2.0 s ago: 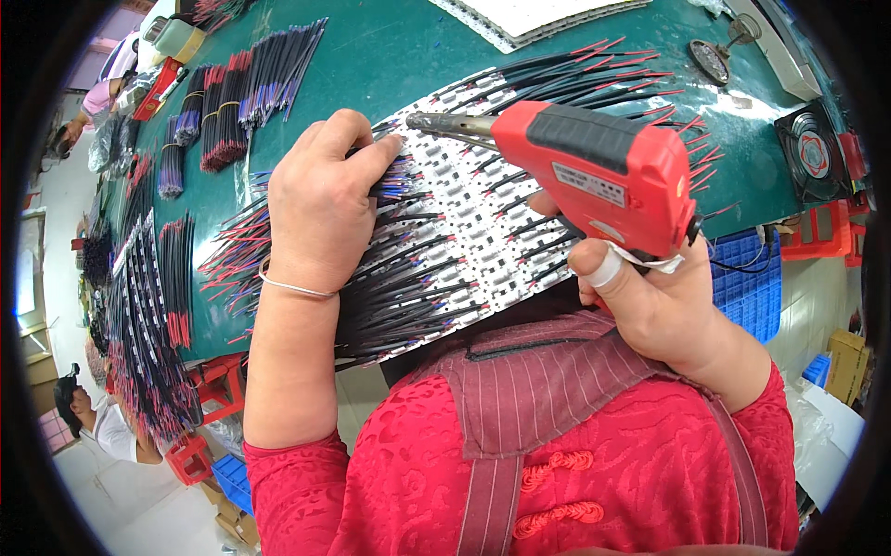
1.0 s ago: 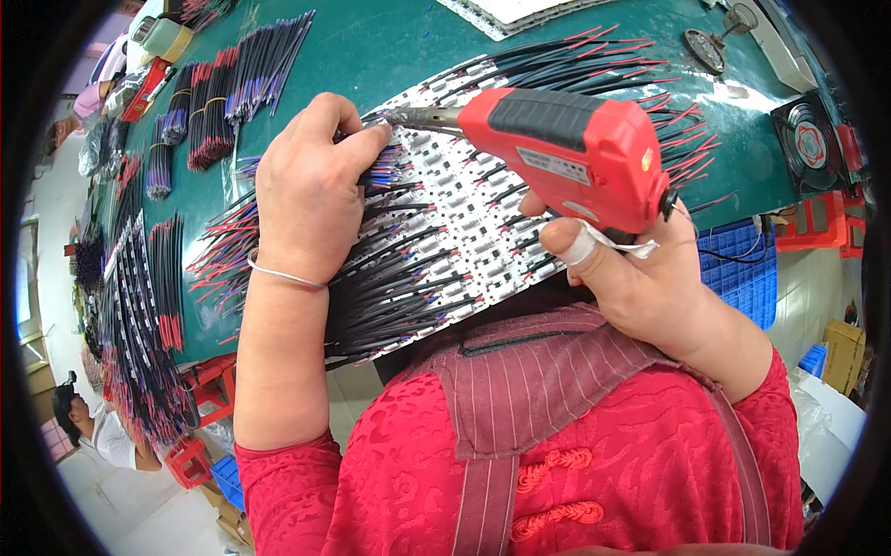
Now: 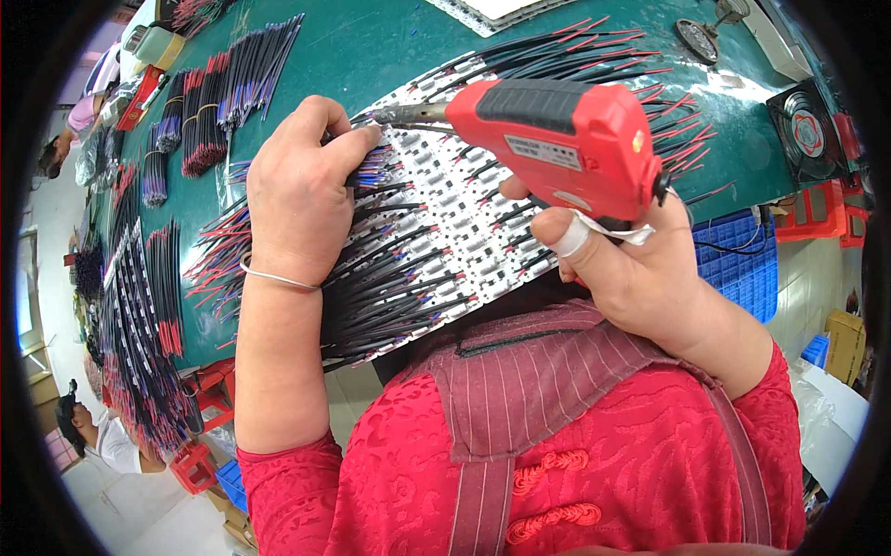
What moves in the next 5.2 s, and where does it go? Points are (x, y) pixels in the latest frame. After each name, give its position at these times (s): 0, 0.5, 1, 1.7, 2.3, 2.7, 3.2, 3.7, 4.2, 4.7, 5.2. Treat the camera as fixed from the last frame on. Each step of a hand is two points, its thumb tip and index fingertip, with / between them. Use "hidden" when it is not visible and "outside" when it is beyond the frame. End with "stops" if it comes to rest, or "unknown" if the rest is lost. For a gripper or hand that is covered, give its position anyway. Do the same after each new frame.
red soldering gun: (557, 139) (558, 136) (578, 138) (569, 144) (563, 149) (596, 139) (619, 159) (641, 166) (616, 180) (596, 180) (583, 179)
bunch of black wires with blue and red tips: (361, 170) (360, 170) (351, 167) (351, 171) (355, 172) (355, 171) (324, 176) (343, 176) (371, 195) (377, 194) (378, 195)
left hand: (333, 156)/(373, 130) (345, 155)/(368, 138) (324, 160)/(367, 129) (320, 169)/(367, 134) (328, 165)/(372, 134) (327, 164)/(372, 134) (295, 173)/(345, 126) (313, 176)/(349, 108) (352, 178)/(377, 148) (343, 188)/(381, 149) (353, 188)/(381, 152)
right hand: (534, 223)/(533, 171) (532, 224)/(530, 181) (555, 221)/(544, 186) (545, 234)/(538, 190) (541, 240)/(535, 197) (563, 227)/(554, 183) (583, 250)/(574, 210) (606, 246)/(592, 194) (585, 256)/(575, 199) (564, 270)/(561, 217) (556, 265)/(551, 210)

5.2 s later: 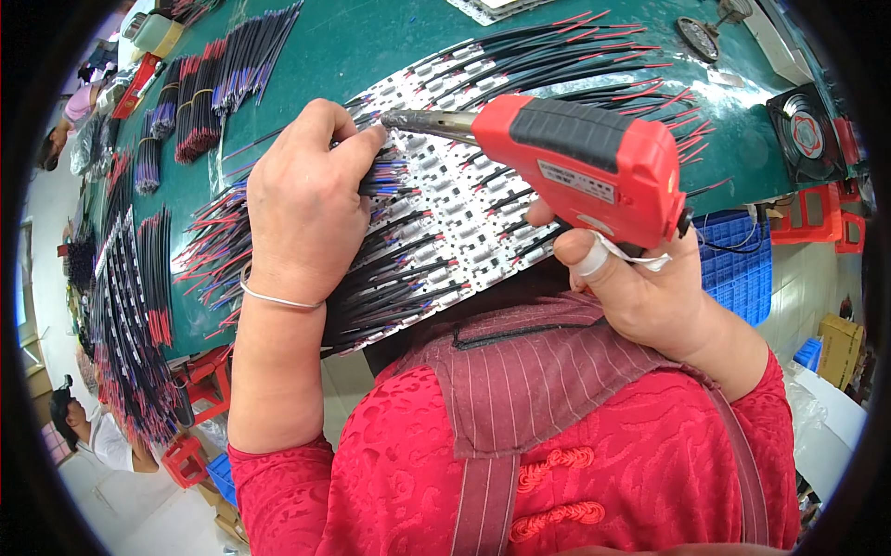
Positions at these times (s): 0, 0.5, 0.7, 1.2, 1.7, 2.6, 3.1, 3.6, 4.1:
red soldering gun: (585, 164) (580, 165) (620, 148) (610, 165) (596, 167) (626, 163) (634, 189) (662, 195) (631, 198)
bunch of black wires with blue and red tips: (373, 179) (373, 178) (374, 178) (363, 176) (354, 175) (361, 178) (308, 214) (362, 186) (372, 196)
left hand: (347, 172)/(377, 135) (348, 173)/(376, 135) (348, 175)/(376, 137) (342, 170)/(371, 137) (340, 162)/(375, 136) (345, 162)/(376, 138) (310, 157)/(346, 97) (340, 185)/(380, 134) (355, 183)/(385, 151)
right hand: (555, 252)/(551, 195) (557, 247)/(555, 186) (577, 238)/(572, 175) (577, 249)/(570, 202) (568, 250)/(564, 197) (585, 253)/(584, 191) (593, 271)/(591, 215) (617, 274)/(617, 213) (595, 282)/(589, 229)

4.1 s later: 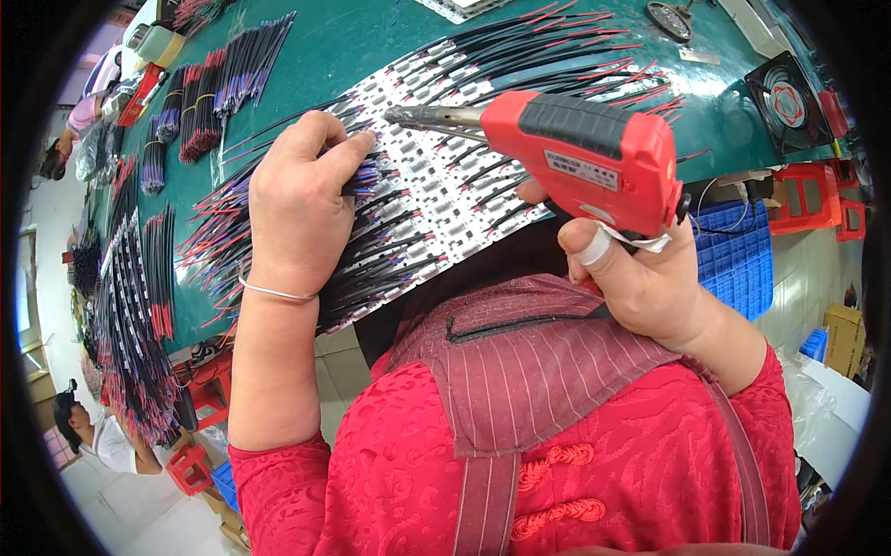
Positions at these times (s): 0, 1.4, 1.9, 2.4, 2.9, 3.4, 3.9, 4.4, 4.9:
red soldering gun: (588, 156) (556, 164) (585, 152) (579, 159) (566, 163) (562, 165) (582, 161) (598, 160) (611, 174)
bunch of black wires with blue and red tips: (356, 181) (367, 185) (367, 185) (348, 178) (345, 179) (345, 178) (347, 181) (324, 185) (355, 202)
left hand: (341, 170)/(367, 139) (346, 172)/(370, 143) (343, 177)/(369, 145) (334, 176)/(363, 144) (333, 172)/(366, 144) (321, 177)/(364, 141) (331, 175)/(365, 145) (313, 160)/(339, 96) (335, 191)/(370, 143)
right hand: (560, 239)/(550, 189) (538, 245)/(524, 182) (553, 233)/(545, 182) (553, 246)/(545, 199) (541, 241)/(535, 189) (538, 244)/(535, 189) (554, 240)/(546, 185) (566, 238)/(559, 188) (577, 253)/(571, 197)

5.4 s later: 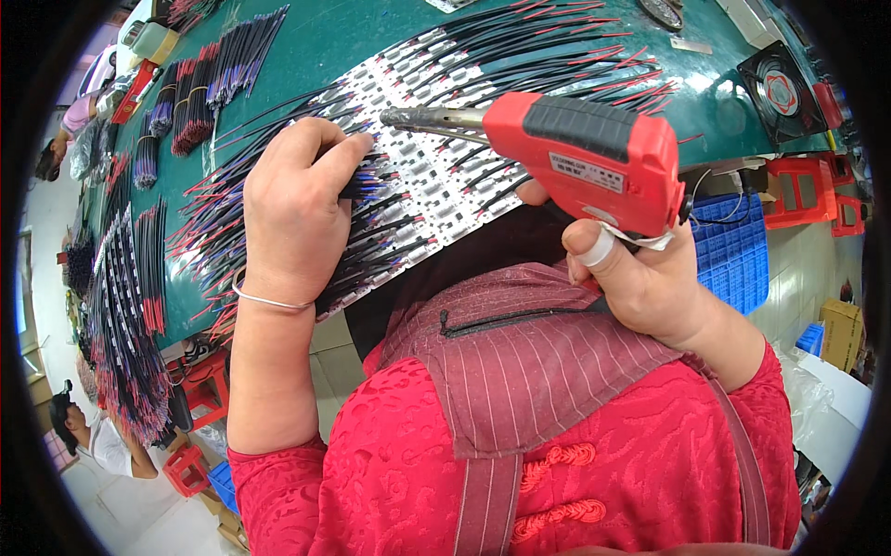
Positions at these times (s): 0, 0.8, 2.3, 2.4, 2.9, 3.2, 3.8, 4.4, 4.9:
red soldering gun: (593, 158) (570, 166) (587, 152) (579, 155) (575, 159) (588, 156) (570, 163) (600, 152) (591, 169)
bunch of black wires with blue and red tips: (355, 185) (360, 188) (339, 174) (338, 174) (339, 173) (340, 172) (350, 181) stops
right hand: (564, 244)/(552, 179) (549, 246)/(543, 191) (556, 234)/(548, 188) (552, 233)/(541, 191) (547, 233)/(540, 188) (556, 237)/(545, 183) (544, 240)/(536, 189) (558, 238)/(555, 184) (558, 251)/(553, 197)

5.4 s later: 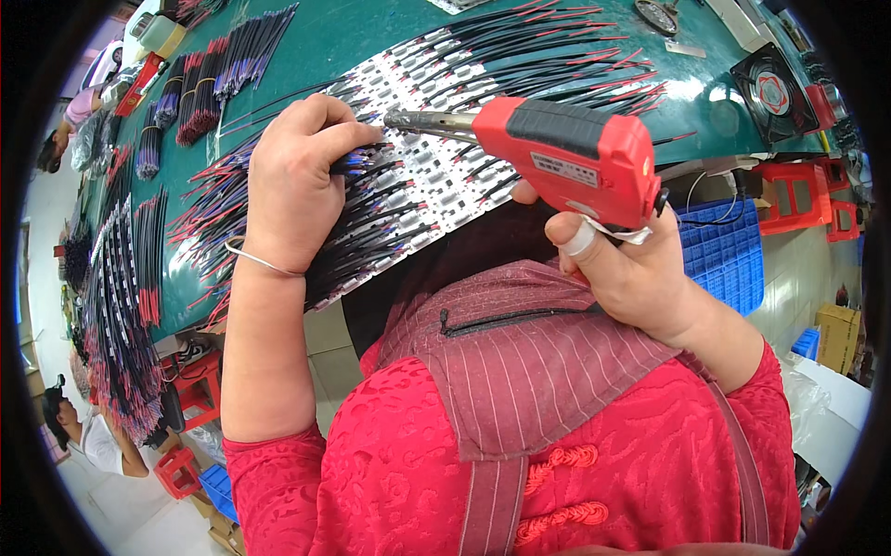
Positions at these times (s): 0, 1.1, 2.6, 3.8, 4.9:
red soldering gun: (572, 157) (575, 158) (593, 146) (630, 165) (608, 181)
bunch of black wires with blue and red tips: hidden (355, 170) (357, 169) (348, 186) (370, 190)
right hand: (550, 229)/(542, 181) (548, 234)/(545, 186) (557, 226)/(553, 173) (597, 232)/(588, 182) (575, 270)/(571, 220)

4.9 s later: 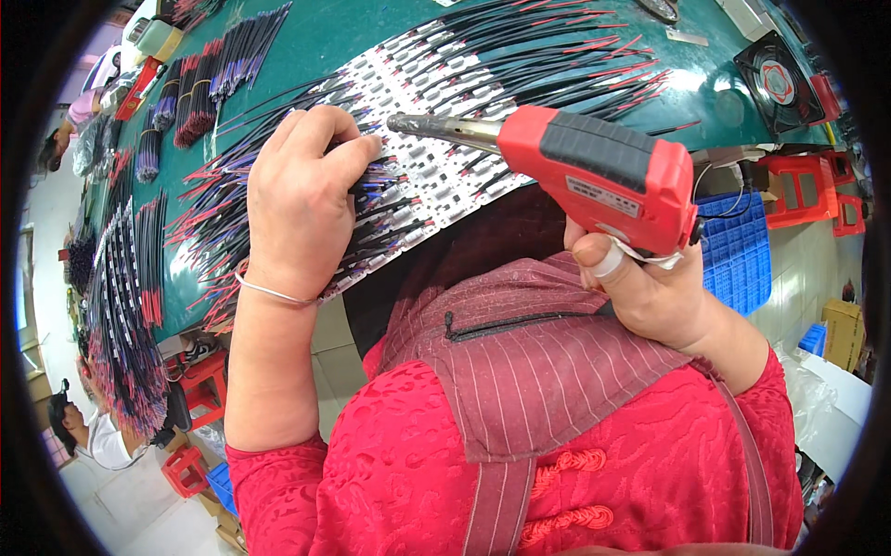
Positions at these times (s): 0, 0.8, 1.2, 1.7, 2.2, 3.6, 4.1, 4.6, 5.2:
red soldering gun: (607, 174) (587, 178) (583, 182) (591, 170) (614, 180) (590, 188) (585, 187) (631, 173) (599, 182)
left hand: (335, 168)/(369, 140) (350, 162)/(370, 144) stops
right hand: (574, 268)/(569, 215) (561, 249)/(554, 201) (553, 253)/(546, 198) (560, 248)/(551, 192) (578, 256)/(570, 190) (564, 262)/(558, 216) (561, 261)/(557, 211) (576, 260)/(575, 212) (566, 251)/(560, 208)

